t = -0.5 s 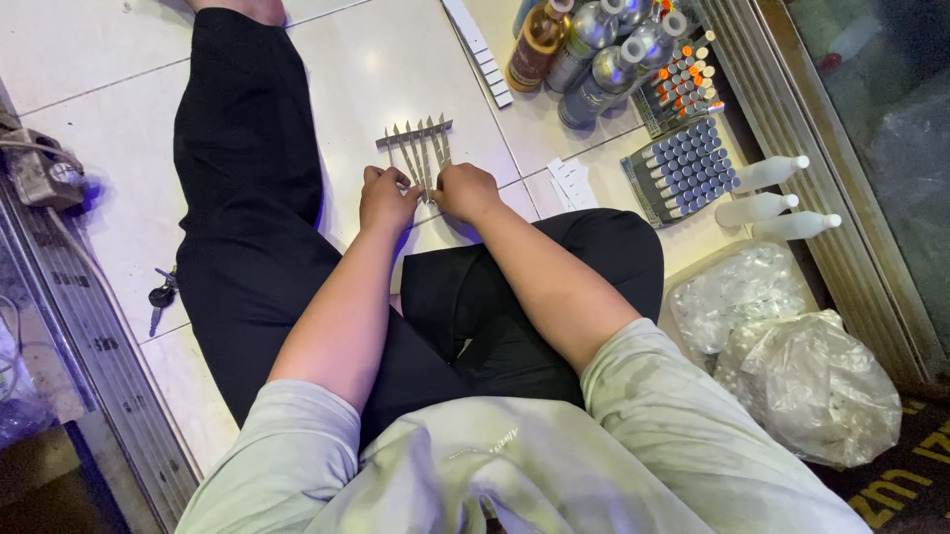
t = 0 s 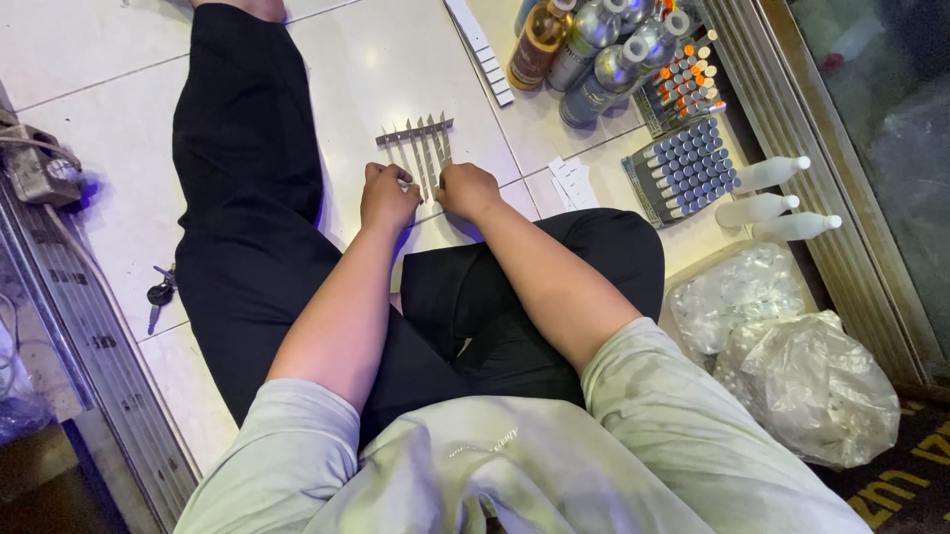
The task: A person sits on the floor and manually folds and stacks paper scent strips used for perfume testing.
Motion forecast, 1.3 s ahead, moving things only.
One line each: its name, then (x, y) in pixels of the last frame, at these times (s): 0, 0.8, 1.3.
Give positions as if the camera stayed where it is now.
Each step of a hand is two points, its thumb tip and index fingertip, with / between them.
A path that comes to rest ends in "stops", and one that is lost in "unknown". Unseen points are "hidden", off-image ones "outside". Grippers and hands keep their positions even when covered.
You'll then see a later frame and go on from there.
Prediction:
right hand: (440, 192)/(445, 191) (448, 182)/(451, 181) (461, 185)/(467, 185)

